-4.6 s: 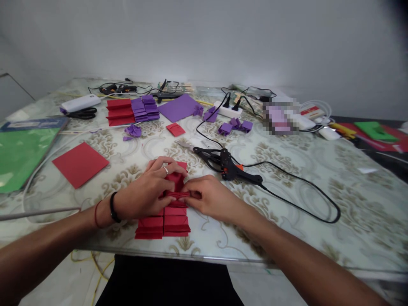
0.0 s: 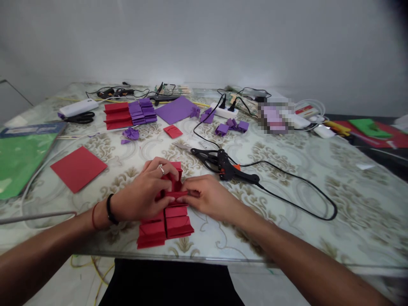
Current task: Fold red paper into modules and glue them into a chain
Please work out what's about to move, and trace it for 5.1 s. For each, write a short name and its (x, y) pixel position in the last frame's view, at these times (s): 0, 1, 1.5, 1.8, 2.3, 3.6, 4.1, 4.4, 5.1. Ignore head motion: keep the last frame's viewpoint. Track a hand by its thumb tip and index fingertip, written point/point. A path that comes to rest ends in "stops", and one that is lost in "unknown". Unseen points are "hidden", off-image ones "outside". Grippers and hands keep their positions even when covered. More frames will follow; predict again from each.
red folded paper module chain: (166, 208) (166, 200) (167, 199) (166, 199) (167, 199) (166, 201) (163, 205) (160, 211) (160, 217)
left hand: (172, 195)/(168, 201) (169, 189)/(163, 188) (169, 190)/(162, 187) (170, 189)/(165, 190) (172, 189)/(164, 186) (169, 183)/(173, 178) (165, 177)/(172, 177) (161, 171)/(168, 169) (165, 184)/(170, 179)
right hand: (179, 199)/(186, 203) (181, 193)/(184, 189) (183, 189)/(183, 184) (183, 189)/(185, 185) (182, 191)/(178, 179) (183, 184)/(178, 184) (180, 189)/(176, 188) (178, 196)/(176, 197) (176, 198)/(176, 201)

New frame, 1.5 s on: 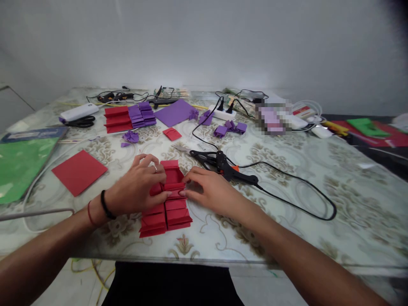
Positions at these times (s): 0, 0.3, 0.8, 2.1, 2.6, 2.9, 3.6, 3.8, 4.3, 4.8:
red folded paper module chain: (166, 201) (166, 201) (166, 201) (165, 203) (162, 207) (159, 214) (160, 219) stops
left hand: (168, 192)/(162, 189) (170, 191)/(165, 192) (171, 191)/(163, 188) (168, 185)/(172, 180) (165, 179)/(171, 179) (161, 173)/(167, 171) (164, 186)/(170, 181) (169, 185)/(169, 188) (166, 191)/(163, 199) (164, 182)/(163, 188)
right hand: (183, 191)/(183, 186) (183, 191)/(184, 187) (181, 193)/(178, 181) (182, 186)/(178, 186) (180, 191)/(176, 190) (178, 198)/(175, 199) (176, 200)/(176, 203) (178, 197)/(176, 196) (177, 202)/(175, 205) (177, 206)/(176, 211)

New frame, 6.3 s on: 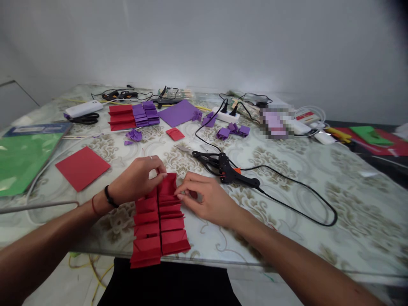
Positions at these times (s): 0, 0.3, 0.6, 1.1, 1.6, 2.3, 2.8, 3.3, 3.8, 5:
red folded paper module chain: (159, 218) (158, 227) (164, 217) (178, 205) (179, 216) (178, 211) (175, 210) (172, 206) (171, 207) (165, 192)
left hand: (162, 174)/(163, 178) (167, 186)/(165, 191) (168, 173)/(168, 178) (164, 187)/(171, 180) (170, 188)/(166, 187) (180, 198)/(183, 200) (176, 193)/(176, 200) (175, 190)/(174, 196) (184, 210)/(182, 207) (169, 184)/(168, 192)
right hand: (180, 194)/(176, 198) (178, 194)/(175, 199) (189, 181)/(185, 183) (193, 178)/(190, 180) (181, 202)/(180, 198) (186, 201)/(191, 204) (189, 207)/(189, 212) (186, 196)/(184, 202) (191, 224)/(194, 223) (185, 204)/(183, 208)

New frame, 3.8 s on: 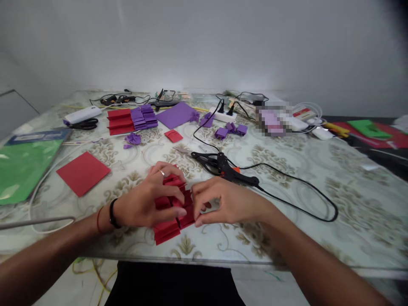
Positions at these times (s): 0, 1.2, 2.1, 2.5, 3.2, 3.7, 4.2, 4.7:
red folded paper module chain: (172, 209) (165, 194) (162, 197) (160, 194) (166, 194) stops
small folded red paper piece: (173, 136) (173, 136) (173, 136) (173, 136) (173, 136) (170, 137) (166, 138) (162, 138)
left hand: (184, 211)/(183, 208) (169, 186)/(169, 193) (174, 188)/(182, 167) (170, 180)/(177, 170) (168, 129)/(174, 122) unknown
right hand: (192, 225)/(195, 224) (186, 205)/(184, 209) (182, 203)/(177, 205) (180, 201)/(175, 204) (187, 206)/(188, 208) stops

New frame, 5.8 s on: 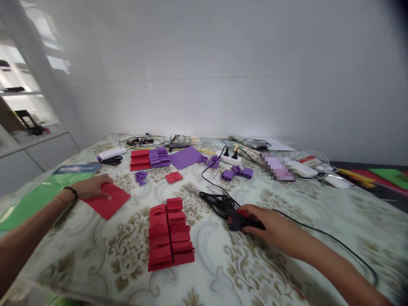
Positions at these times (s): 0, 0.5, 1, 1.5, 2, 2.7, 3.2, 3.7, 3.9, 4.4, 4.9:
red paper sheet: (107, 200) (131, 174) (188, 205) (204, 212) (205, 214) (199, 209) (197, 199) (194, 207) (194, 217) (189, 202) (196, 199)
black hot glue gun: (240, 220) (281, 199) (281, 200) stops
left hand: (115, 197)/(111, 190) (127, 168)/(123, 168) (172, 189)/(170, 192) (185, 209)/(181, 213) (175, 221)/(195, 208) (187, 225)/(196, 212) (187, 219)/(191, 214) (183, 210)/(179, 219) (178, 202)/(184, 203) (172, 191)/(169, 181) (181, 221)/(187, 196)
right hand: (245, 227)/(236, 215) (282, 202)/(281, 201) (250, 194)/(244, 187) (208, 199)/(208, 198) (212, 196)/(210, 191) (213, 203)/(201, 190) (208, 212)/(202, 217) (207, 214)/(208, 227) (206, 226)/(209, 234) (206, 219)/(193, 202) (223, 205)/(217, 203)

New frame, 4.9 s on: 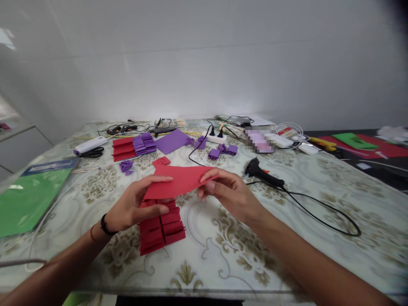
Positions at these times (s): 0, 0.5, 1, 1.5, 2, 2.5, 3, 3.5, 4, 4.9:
red paper sheet: (175, 182) (181, 186) (180, 187) (181, 191) (184, 193) (183, 195) (184, 200) (182, 199) (179, 224) (172, 204)
left hand: (167, 205)/(171, 180) (172, 202)/(176, 191) (169, 200)/(172, 180) (172, 201)/(173, 185) (172, 198)/(174, 185) (171, 199)/(178, 190) (174, 203)/(182, 192) (170, 199)/(179, 190) unknown
right hand: (206, 183)/(201, 183) (192, 214)/(183, 197) (195, 191)/(194, 201) (195, 186)/(196, 197) (198, 182)/(198, 168) (186, 197)/(188, 212) (185, 198)/(186, 215) (196, 183)/(194, 193) (186, 200)/(192, 214) (206, 183)/(201, 176)

